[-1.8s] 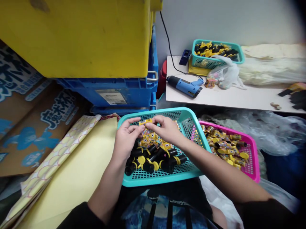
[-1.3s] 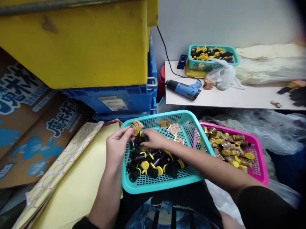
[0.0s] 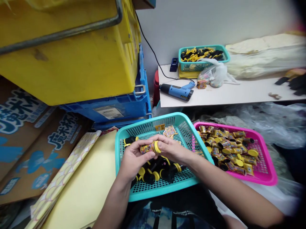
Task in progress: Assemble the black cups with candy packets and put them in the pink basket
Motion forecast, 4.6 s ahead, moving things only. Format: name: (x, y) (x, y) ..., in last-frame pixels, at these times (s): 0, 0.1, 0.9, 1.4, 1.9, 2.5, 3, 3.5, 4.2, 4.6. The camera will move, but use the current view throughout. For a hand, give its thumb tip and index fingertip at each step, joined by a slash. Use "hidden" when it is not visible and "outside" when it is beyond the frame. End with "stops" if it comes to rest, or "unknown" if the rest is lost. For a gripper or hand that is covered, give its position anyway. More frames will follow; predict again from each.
yellow printed candy wrapper: (147, 149) (148, 149) (153, 154) (181, 142) hidden hidden hidden hidden hidden hidden
black cup with yellow lid: (151, 148) (152, 149) (156, 153) (184, 142) hidden hidden hidden hidden hidden hidden
yellow printed candy wrapper: hidden hidden hidden hidden hidden hidden (149, 137) (142, 146) (122, 147) (127, 145)
left hand: (155, 153)/(151, 143) (156, 154)/(152, 143) (162, 157)/(159, 147) (158, 152)/(154, 133) (132, 144)/(133, 139) (125, 143)/(129, 140) (133, 143)/(135, 141) (141, 147)/(134, 138) (120, 146)/(115, 137) (124, 144)/(124, 141)
right hand: (158, 144)/(148, 143) (158, 145)/(149, 144) (162, 142)/(148, 142) (191, 149)/(189, 137) (185, 126)/(183, 122) (152, 138)/(153, 137) (151, 138)/(152, 139) (145, 145)/(146, 149) (132, 143)/(130, 140) (141, 138)/(147, 132)

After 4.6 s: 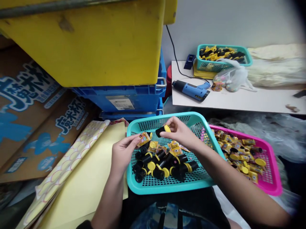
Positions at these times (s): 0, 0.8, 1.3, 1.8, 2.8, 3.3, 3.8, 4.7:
yellow printed candy wrapper: (144, 139) (159, 142) (160, 146) (169, 147) hidden hidden hidden hidden
black cup with yellow lid: (163, 131) (170, 140) (164, 145) (173, 146) hidden hidden hidden hidden
yellow printed candy wrapper: (170, 125) (170, 125) (170, 125) (170, 125) (174, 119) (172, 142) (161, 137) (162, 140)
left hand: (141, 137)/(140, 134) (164, 144)/(160, 137) (171, 151)/(165, 139) (176, 151)/(173, 138) (149, 138)/(150, 135) (166, 141)/(162, 132) (157, 137)/(154, 139) (166, 145)/(159, 134)
right hand: (159, 134)/(165, 128) (171, 148)/(170, 136) (172, 142)/(161, 139) (181, 146)/(172, 138) (173, 118)/(179, 116) (176, 145)/(173, 148) (168, 137)/(168, 141) (166, 141)/(168, 146)

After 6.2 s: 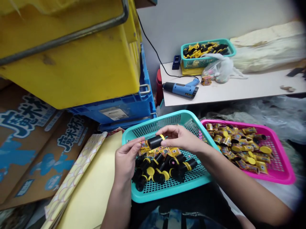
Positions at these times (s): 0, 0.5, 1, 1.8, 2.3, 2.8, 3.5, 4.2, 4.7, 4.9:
teal mesh basket of cups and wrappers: (169, 156) (169, 156) (169, 156) (169, 156) (173, 145) (171, 141) stops
yellow printed candy wrapper: (144, 146) (150, 145) (154, 145) (196, 119) hidden hidden hidden hidden hidden hidden
black cup with yellow lid: (156, 141) (160, 142) (160, 143) (200, 120) hidden hidden hidden hidden hidden hidden
yellow printed candy wrapper: hidden hidden hidden hidden hidden (164, 132) (164, 121) (131, 121) (133, 130) (139, 127)
black cup with yellow lid: hidden hidden hidden (146, 138) (146, 138) (146, 138) (146, 138) (146, 138) (147, 121) (147, 119)
left hand: (141, 143)/(139, 140) (148, 144)/(147, 141) (162, 147)/(158, 138) (183, 122)/(178, 115) (143, 136)/(139, 137) (136, 136)/(132, 130) (155, 130)/(151, 125) (130, 119)/(128, 119) (131, 128)/(134, 127) (137, 127)/(140, 125)
right hand: (161, 145)/(156, 136) (163, 144)/(159, 137) (167, 137)/(156, 135) (202, 124)/(201, 115) (234, 116)/(228, 113) (165, 129)/(166, 131) (163, 121)/(162, 124) (142, 117)/(143, 123) (149, 121)/(149, 118) (152, 121)/(152, 115)

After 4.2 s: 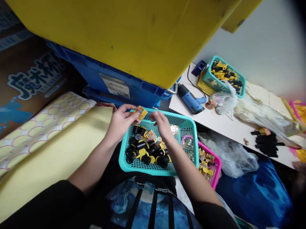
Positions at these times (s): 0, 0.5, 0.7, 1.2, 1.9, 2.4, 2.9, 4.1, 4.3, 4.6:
yellow printed candy wrapper: (141, 114) (139, 125) (148, 127) (165, 130) (182, 142) (194, 153) (201, 156) hidden hidden hidden
black cup with yellow lid: (139, 130) (158, 123) (165, 126) (175, 132) (188, 143) (199, 154) (206, 158) hidden hidden hidden
yellow printed candy wrapper: hidden hidden hidden hidden hidden hidden hidden (184, 131) (174, 130) (174, 127)
left hand: (142, 113)/(138, 109) (139, 123)/(140, 121) (147, 127)/(148, 124) (168, 134)/(166, 126) (187, 148)/(184, 138) (197, 160)/(197, 150) (206, 165)/(205, 152) (140, 125)/(138, 116) (133, 126)/(134, 117) (143, 126)/(142, 122)
right hand: (151, 113)/(147, 118) (159, 124)/(158, 119) (169, 131)/(169, 122) (175, 137)/(174, 128) (196, 142)/(183, 136) (208, 154)/(193, 145) (213, 160)/(198, 143) (194, 138)/(191, 134) (173, 129)/(174, 131) (168, 131)/(166, 129)

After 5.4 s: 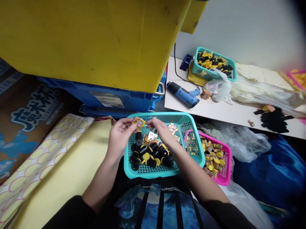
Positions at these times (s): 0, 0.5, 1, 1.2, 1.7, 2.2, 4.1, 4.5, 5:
yellow printed candy wrapper: (139, 123) (129, 130) (153, 132) (161, 135) (182, 140) (190, 144) hidden hidden hidden
black cup with yellow lid: (139, 137) (147, 129) (165, 131) (169, 135) (179, 139) (185, 142) hidden hidden hidden
left hand: (138, 124)/(134, 120) (130, 129)/(130, 125) (152, 130)/(151, 127) (160, 131)/(157, 128) (187, 145)/(183, 136) (191, 148)/(190, 140) unknown
right hand: (150, 120)/(146, 128) (146, 131)/(145, 125) (173, 130)/(170, 127) (177, 134)/(173, 129) (193, 134)/(179, 132) (204, 141)/(188, 138) (153, 132)/(153, 133) (155, 127)/(154, 129) (151, 128)/(153, 129)

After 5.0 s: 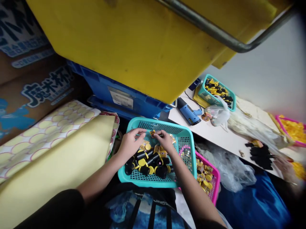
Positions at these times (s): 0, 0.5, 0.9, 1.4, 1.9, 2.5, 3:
yellow printed candy wrapper: (153, 134) (146, 134) (145, 130) (134, 130) (138, 134) (153, 139) (182, 148)
black cup with yellow lid: hidden hidden hidden (136, 145) (158, 132) (166, 140) (186, 151)
left hand: (146, 134)/(148, 131) (146, 131)/(145, 130) (147, 133)/(145, 126) (133, 128)/(132, 126) (137, 128)/(138, 128) (152, 132)/(152, 131) (188, 155)/(183, 145)
right hand: (153, 134)/(155, 136) (156, 135)/(157, 141) (145, 131)/(147, 136) (138, 147)/(134, 142) (158, 137)/(158, 129) (167, 148)/(168, 136) (191, 158)/(186, 147)

